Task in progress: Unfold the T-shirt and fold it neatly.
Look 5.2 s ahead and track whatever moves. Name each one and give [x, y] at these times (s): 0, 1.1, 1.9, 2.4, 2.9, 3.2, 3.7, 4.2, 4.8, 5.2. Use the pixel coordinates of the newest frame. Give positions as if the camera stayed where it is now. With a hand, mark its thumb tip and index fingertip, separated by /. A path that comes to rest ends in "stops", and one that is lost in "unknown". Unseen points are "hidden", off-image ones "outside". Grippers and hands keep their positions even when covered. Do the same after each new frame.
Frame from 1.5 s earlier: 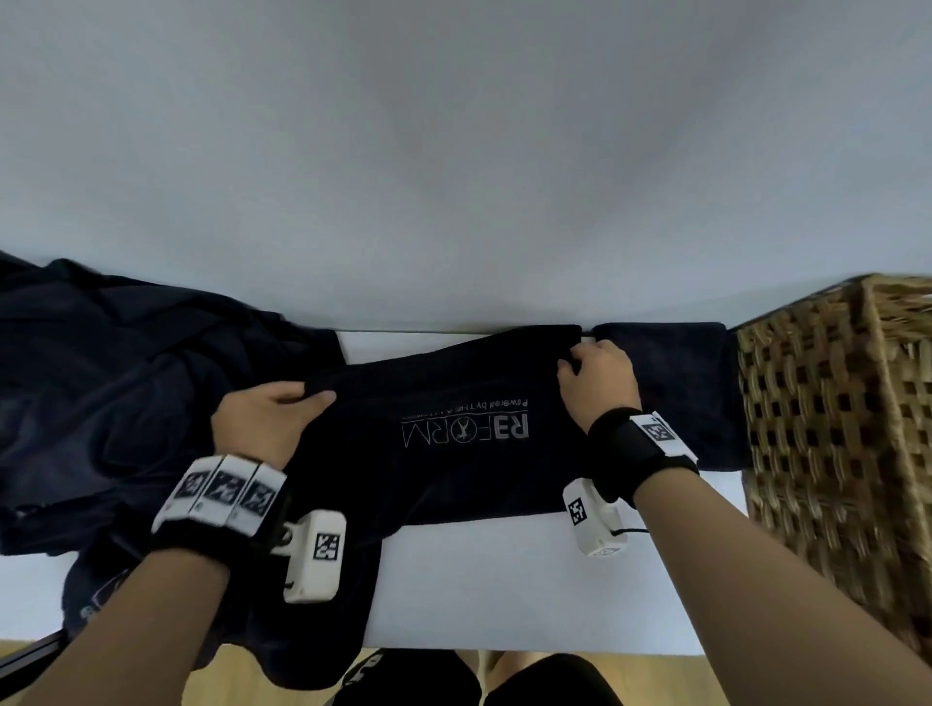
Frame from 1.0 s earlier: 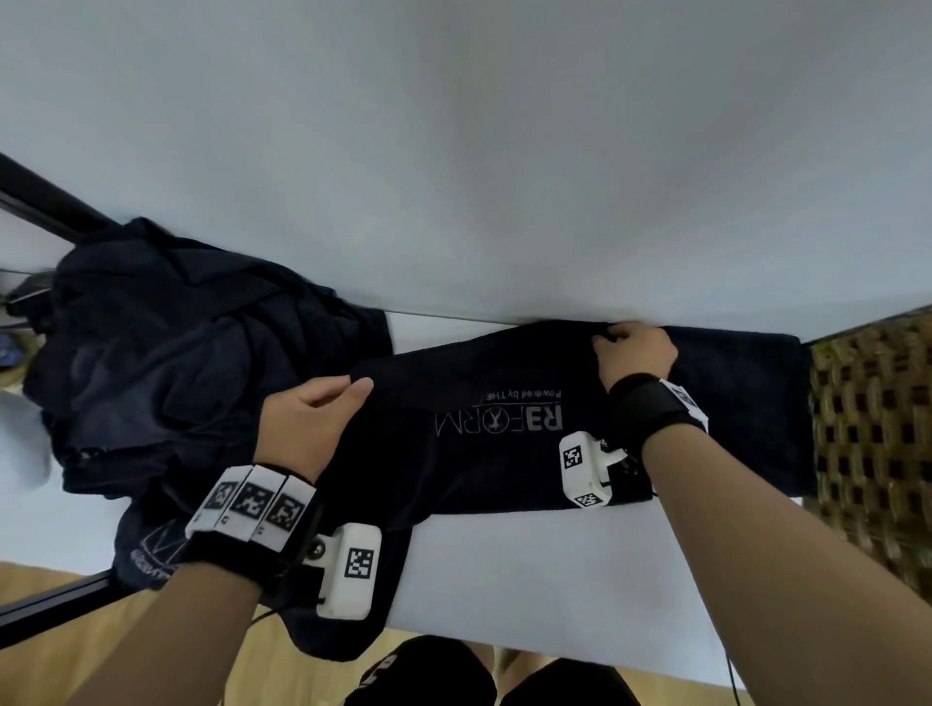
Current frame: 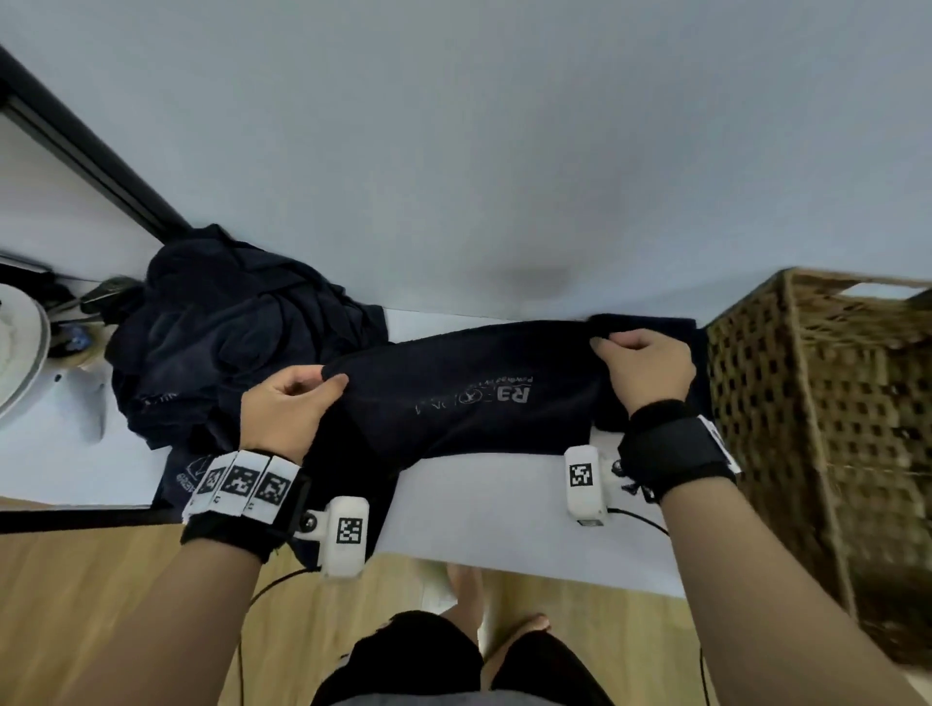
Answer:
dark navy cloth with white logo: [469, 393] [511, 453] [483, 303] [486, 406] [479, 426] [483, 410] [480, 383] [480, 384] [479, 419] [479, 446]
left hand: [343, 371]/[333, 374] [179, 265]/[142, 270] [223, 184]/[251, 177] [310, 426]/[336, 430] [344, 445]/[364, 447] [354, 390]/[372, 383] [374, 326]/[386, 318] [397, 383]/[381, 361] [386, 422]/[367, 413] [397, 439]/[384, 441]
right hand: [595, 336]/[603, 340] [890, 325]/[926, 347] [733, 248]/[717, 226] [617, 443]/[618, 440] [595, 498]/[598, 489] [597, 432]/[591, 425] [593, 353]/[591, 346] [533, 426]/[532, 401] [528, 468]/[528, 436] [525, 478]/[525, 431]

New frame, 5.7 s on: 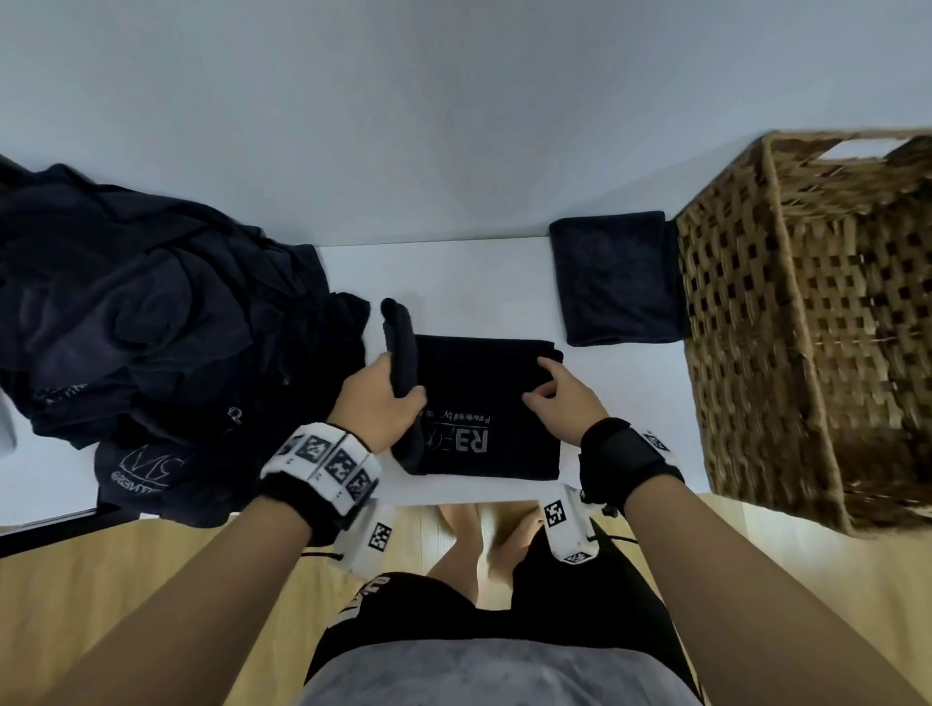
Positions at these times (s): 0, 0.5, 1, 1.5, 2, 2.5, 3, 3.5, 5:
dark navy cloth with white logo: [473, 405] [486, 393] [503, 403] [506, 411] [620, 277] [625, 259] [621, 271] stops
dark navy cloth with white logo: [299, 415] [299, 415] [299, 415] [299, 415] [299, 415] [299, 415] [299, 415] [279, 455] hidden
left hand: [420, 383]/[415, 368] [514, 436]/[516, 402] [479, 417]/[439, 386] [471, 389]/[460, 407] [584, 255]/[555, 285] [592, 261]/[577, 217] [490, 299]/[483, 278] [323, 426]/[312, 412] unknown
right hand: [524, 390]/[536, 358] [517, 394]/[513, 388] [548, 390]/[561, 380] [518, 403]/[527, 398] [652, 266]/[686, 236] [620, 290]/[629, 241] [576, 284]/[566, 264] [392, 363]/[401, 339] outside

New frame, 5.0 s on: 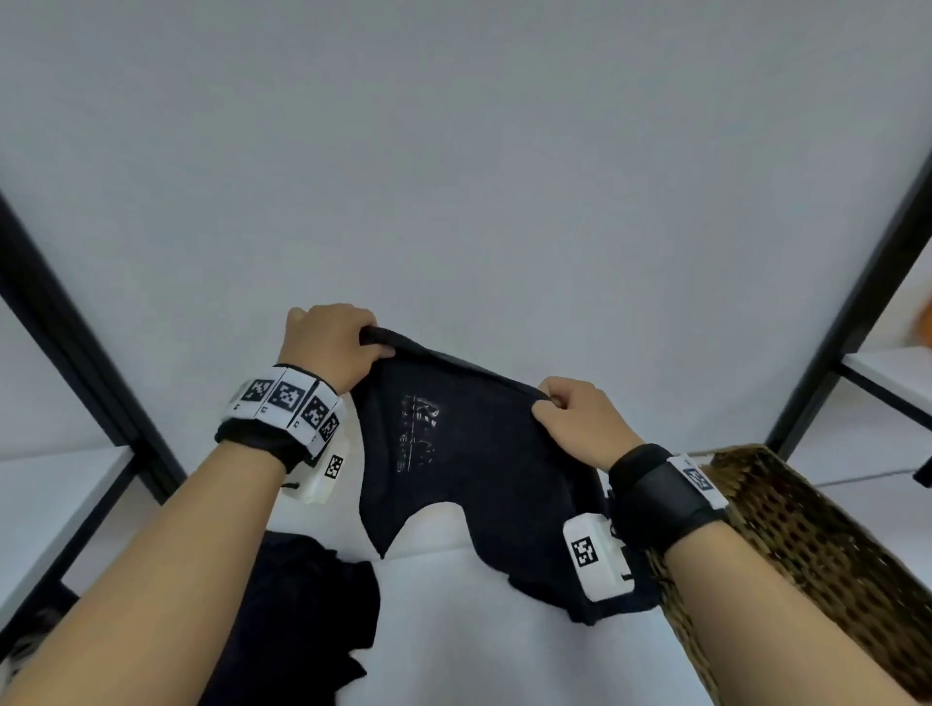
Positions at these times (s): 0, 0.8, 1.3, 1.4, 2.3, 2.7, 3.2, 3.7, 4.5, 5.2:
dark navy cloth with white logo: [488, 466] [470, 569] outside outside outside [481, 672] [468, 682] [463, 663] [476, 661] [473, 672]
left hand: [388, 338]/[371, 346] [438, 664]/[441, 677] outside outside outside/[430, 694] [396, 651]/[396, 595] [392, 693]/[394, 640] [403, 669]/[391, 656] [424, 594]/[418, 576] outside
right hand: [539, 406]/[555, 418] [457, 487]/[433, 477] [524, 623]/[501, 594] [546, 644]/[521, 614] [580, 649]/[572, 616] [552, 598]/[552, 550] [552, 637]/[534, 616] [525, 629]/[515, 609] [565, 700]/[565, 680] outside

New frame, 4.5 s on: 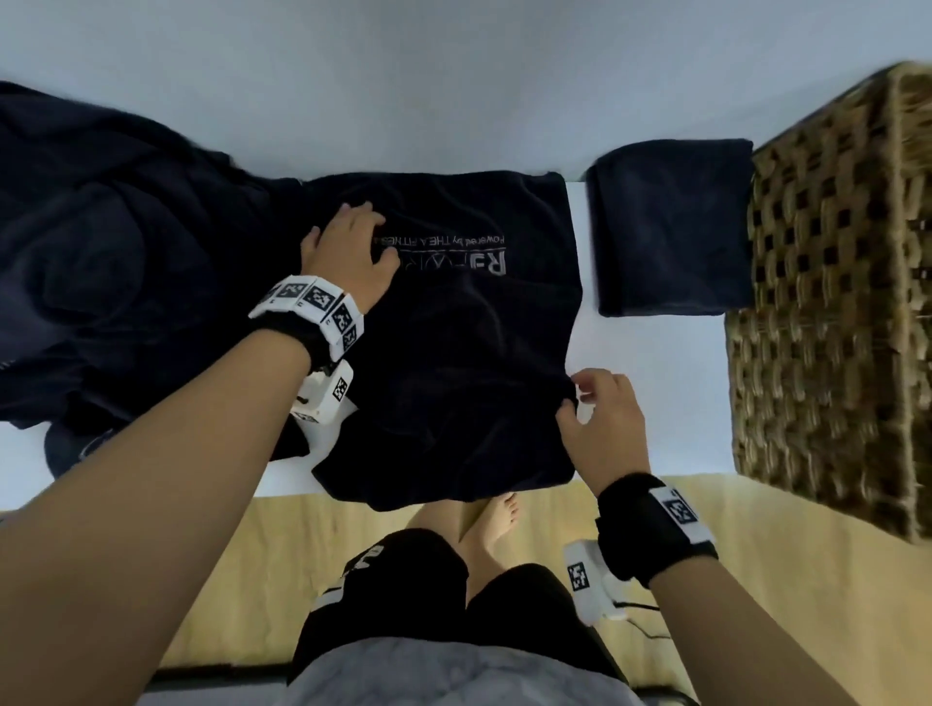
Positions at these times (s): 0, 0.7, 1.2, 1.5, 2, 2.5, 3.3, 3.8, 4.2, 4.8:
dark navy cloth with white logo: [459, 342] [453, 355] [452, 362] [452, 369] [454, 353] [454, 356] [451, 358] [448, 342] [448, 342] [453, 382]
left hand: [388, 246]/[380, 216] [363, 482]/[350, 512] [327, 495]/[339, 491] [335, 513]/[330, 500] [340, 487]/[333, 503] [307, 501]/[308, 488] [265, 366]/[278, 339] [293, 396]/[283, 377] [315, 497]/[315, 498] [329, 515]/[320, 521]
right hand: [566, 402]/[572, 381] [565, 455]/[568, 454] [576, 452]/[576, 449] [577, 452]/[576, 448] [587, 490]/[606, 504] [606, 495]/[618, 514] [621, 347]/[594, 327] [601, 395]/[601, 367] [583, 486]/[589, 487] [591, 506]/[589, 503]

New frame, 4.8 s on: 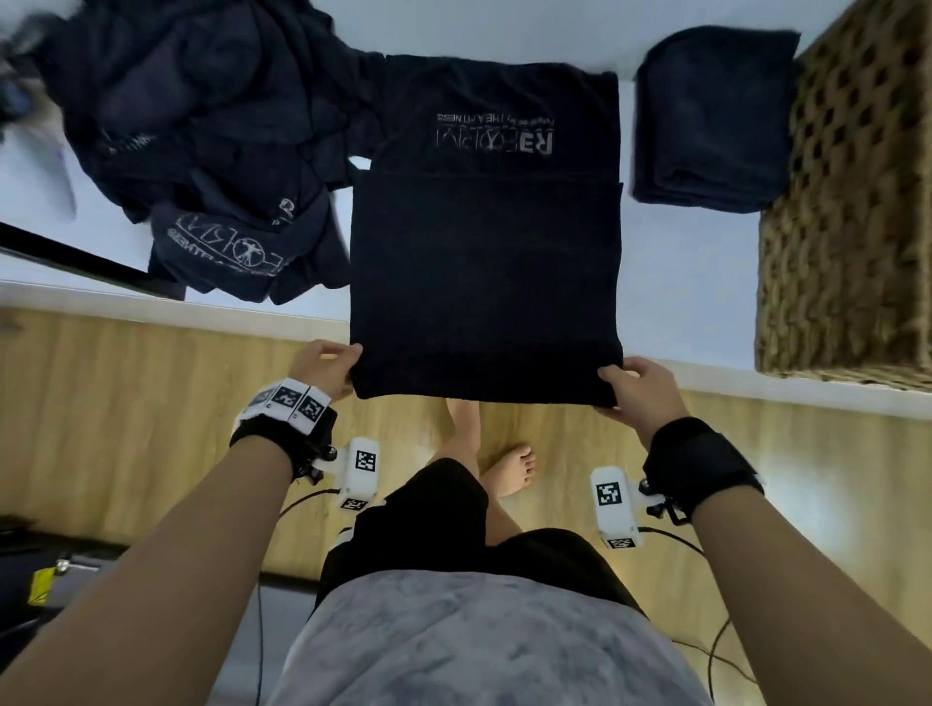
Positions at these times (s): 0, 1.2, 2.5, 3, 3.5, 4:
dark navy cloth with white logo: [486, 236] [485, 167] [498, 139] outside outside [474, 26]
left hand: [358, 344]/[350, 353] [359, 44]/[356, 59] [347, 0]/[342, 19] outside unknown
right hand: [601, 370]/[600, 369] [630, 42]/[624, 67] [686, 12]/[691, 0] unknown

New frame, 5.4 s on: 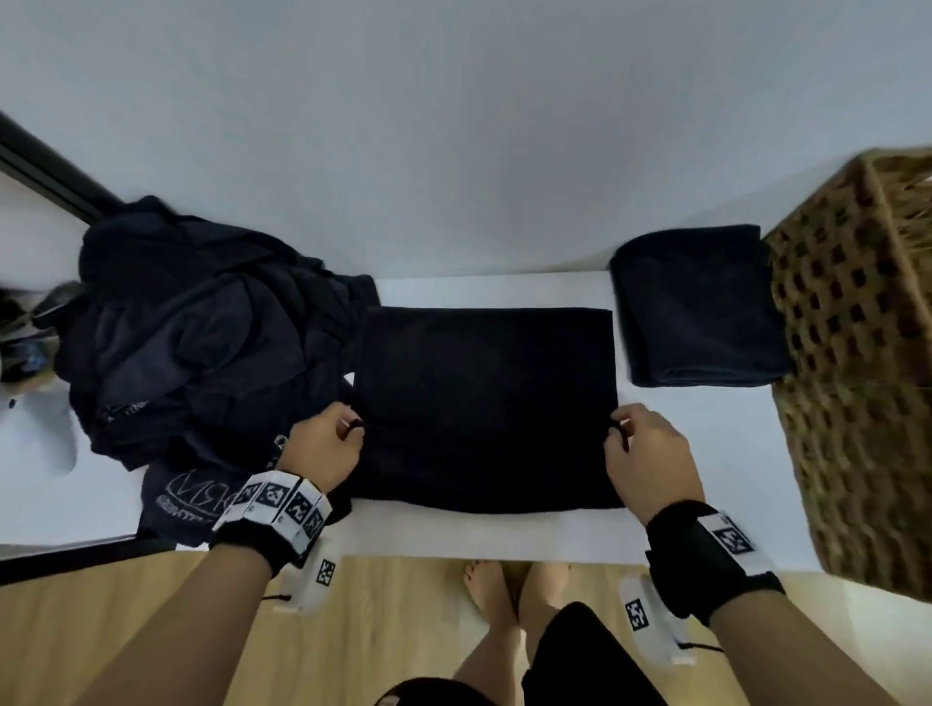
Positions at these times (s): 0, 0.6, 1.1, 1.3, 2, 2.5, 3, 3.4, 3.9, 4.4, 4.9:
dark navy cloth with white logo: [485, 408] [479, 407] [480, 407] [481, 439] [485, 414] [483, 403] [485, 417] [483, 460] [459, 473] [476, 478] [505, 483]
left hand: [357, 432]/[358, 424] [405, 352]/[382, 318] [427, 482]/[421, 444] [413, 519]/[408, 485] [382, 385]/[377, 385] [365, 369]/[362, 370] [390, 412]/[364, 404] [409, 426]/[412, 415] [468, 472]/[472, 436] [434, 467]/[407, 449] [462, 465]/[454, 455]
right hand: [615, 435]/[613, 422] [550, 355]/[571, 316] [529, 480]/[532, 440] [537, 514]/[547, 482] [600, 385]/[602, 361] [589, 376]/[610, 328] [565, 449]/[571, 400] [532, 499]/[534, 448] [482, 464]/[484, 447] [522, 452]/[538, 433] [518, 478]/[534, 473]

